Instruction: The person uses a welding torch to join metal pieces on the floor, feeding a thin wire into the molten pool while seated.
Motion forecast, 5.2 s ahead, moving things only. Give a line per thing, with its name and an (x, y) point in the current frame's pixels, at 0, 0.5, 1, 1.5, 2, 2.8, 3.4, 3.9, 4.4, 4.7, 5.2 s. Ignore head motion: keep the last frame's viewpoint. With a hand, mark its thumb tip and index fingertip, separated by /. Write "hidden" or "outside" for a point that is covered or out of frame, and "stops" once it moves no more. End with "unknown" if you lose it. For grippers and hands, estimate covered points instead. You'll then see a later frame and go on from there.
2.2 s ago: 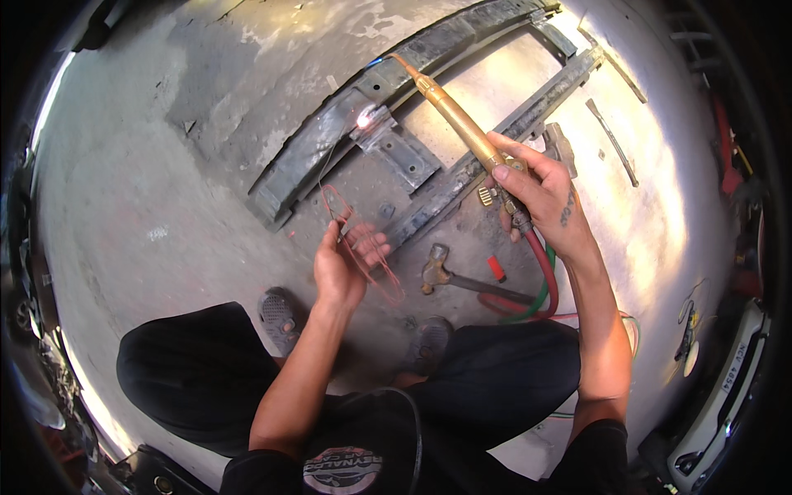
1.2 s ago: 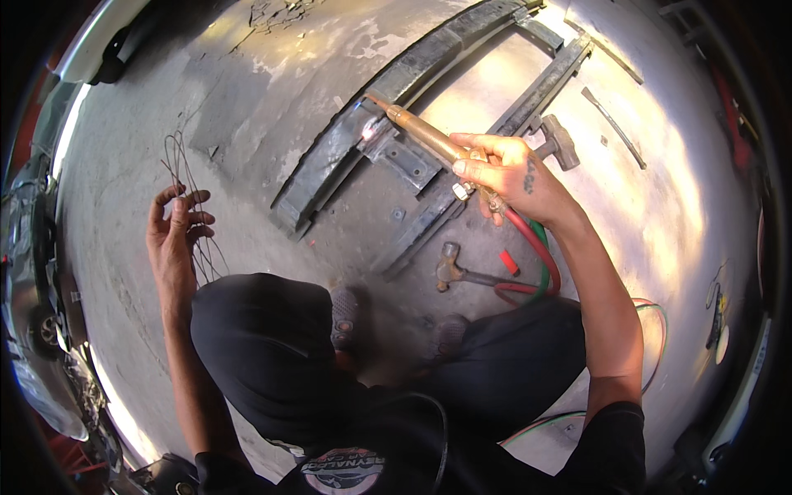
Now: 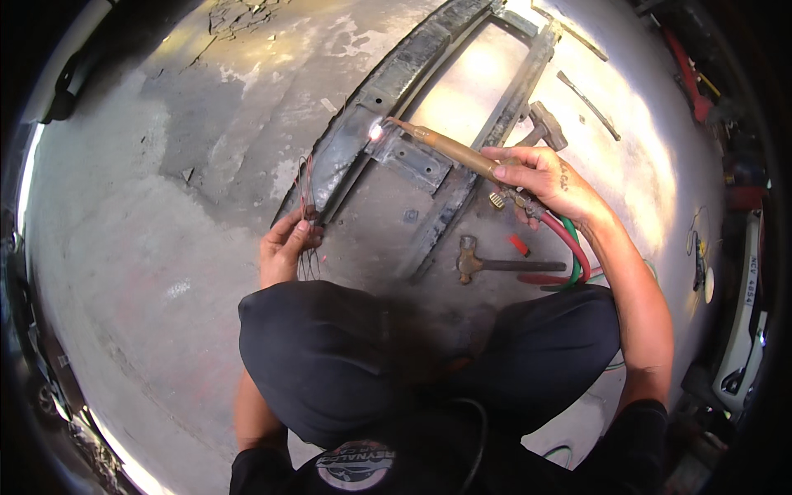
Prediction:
bundle of thin copper-colored filler wire: (308, 217) (314, 235) (318, 234) stops
left hand: (303, 221)/(310, 209) (310, 242)/(316, 238) (313, 242)/(320, 238) stops

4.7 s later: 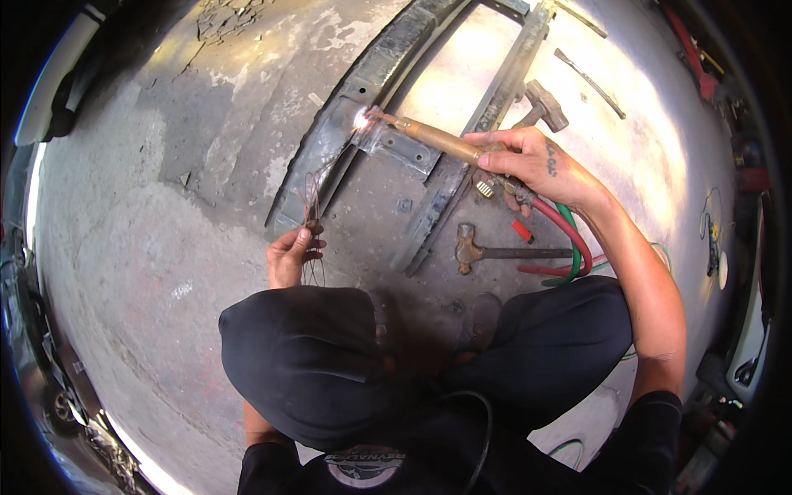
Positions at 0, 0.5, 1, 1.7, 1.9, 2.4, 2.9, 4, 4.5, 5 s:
right hand: (484, 159)/(471, 146) (484, 160)/(471, 145) (489, 183)/(471, 146) (489, 182)/(472, 145) (490, 182)/(473, 145) (490, 182)/(474, 145) (489, 181)/(474, 145) (488, 181)/(473, 147) (482, 160)/(473, 148) (483, 162)/(473, 147)

